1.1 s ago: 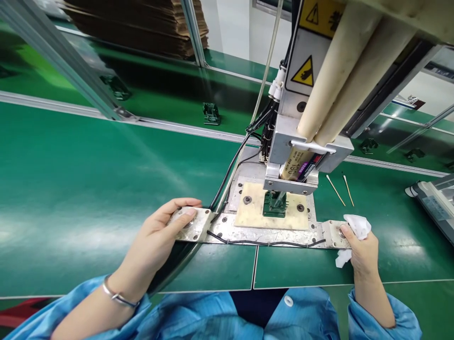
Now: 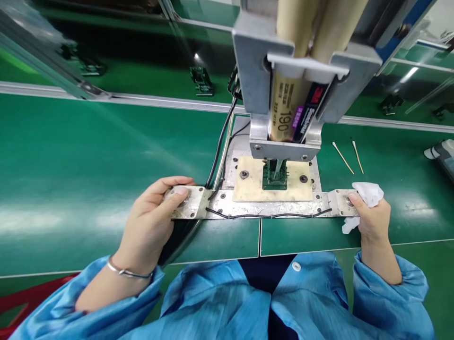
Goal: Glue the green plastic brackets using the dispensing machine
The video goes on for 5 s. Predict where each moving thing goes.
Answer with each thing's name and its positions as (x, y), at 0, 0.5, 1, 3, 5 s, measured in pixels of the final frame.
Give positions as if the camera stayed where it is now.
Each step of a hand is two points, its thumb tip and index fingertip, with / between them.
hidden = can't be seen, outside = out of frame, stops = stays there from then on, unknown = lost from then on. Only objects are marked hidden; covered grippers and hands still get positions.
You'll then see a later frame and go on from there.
green plastic bracket: (275, 176) (275, 176) (275, 176) (275, 176) (270, 276)
white wiping cloth: (366, 198) (367, 197) (367, 197) (365, 198) (344, 295)
left hand: (192, 188)/(190, 182) (191, 188)/(189, 181) (192, 187)/(190, 180) (272, 195)/(257, 149) (266, 327)/(256, 245)
right hand: (348, 194)/(355, 189) (349, 194)/(356, 189) (349, 194)/(356, 190) (348, 195)/(355, 190) (316, 306)/(321, 283)

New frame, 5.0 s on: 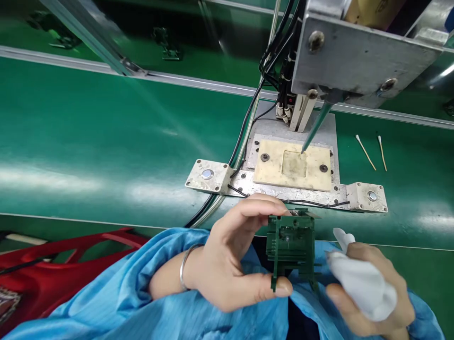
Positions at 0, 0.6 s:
green plastic bracket: (292, 248) (309, 254)
white wiping cloth: (362, 280) (320, 278)
left hand: (287, 291)/(285, 215) (303, 302)/(305, 242)
right hand: (330, 287)/(338, 266) (315, 279)/(310, 282)

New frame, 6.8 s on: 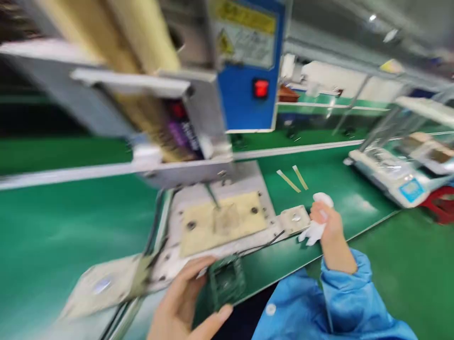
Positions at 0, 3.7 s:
left hand: (222, 304)/(213, 269) (193, 211)/(198, 194)

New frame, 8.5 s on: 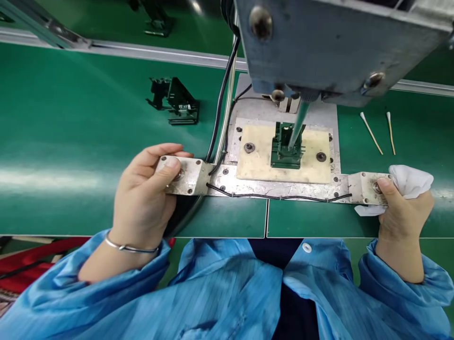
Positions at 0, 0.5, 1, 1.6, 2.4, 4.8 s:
white wiping cloth: (407, 183) (408, 183) (408, 183) (407, 183) (404, 182) (397, 185)
left hand: (183, 159)/(177, 148) (184, 162)/(179, 149) (183, 162)/(178, 149) (183, 161)/(178, 149) (181, 161)/(179, 150) (295, 156)/(283, 129)
right hand: (377, 179)/(394, 174) (377, 178)/(396, 178) (377, 178)/(397, 177) (376, 179)/(395, 175) (382, 176)/(396, 178) (372, 180)/(383, 175)

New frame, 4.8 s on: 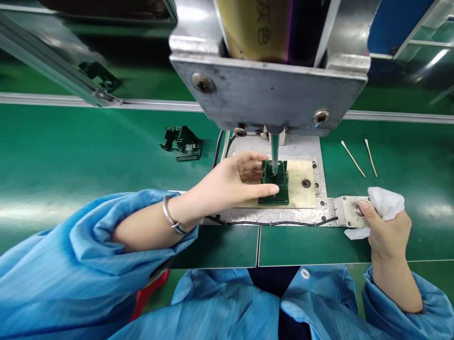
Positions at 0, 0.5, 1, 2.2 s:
green plastic bracket: (275, 183) (245, 301) outside (259, 322)
white wiping cloth: (383, 206) (407, 239) outside outside
left hand: (279, 188)/(271, 163) (250, 240)/(290, 253) (265, 309)/(276, 320) outside/(192, 323)
right hand: (359, 203)/(370, 197) (388, 239)/(394, 227) unknown

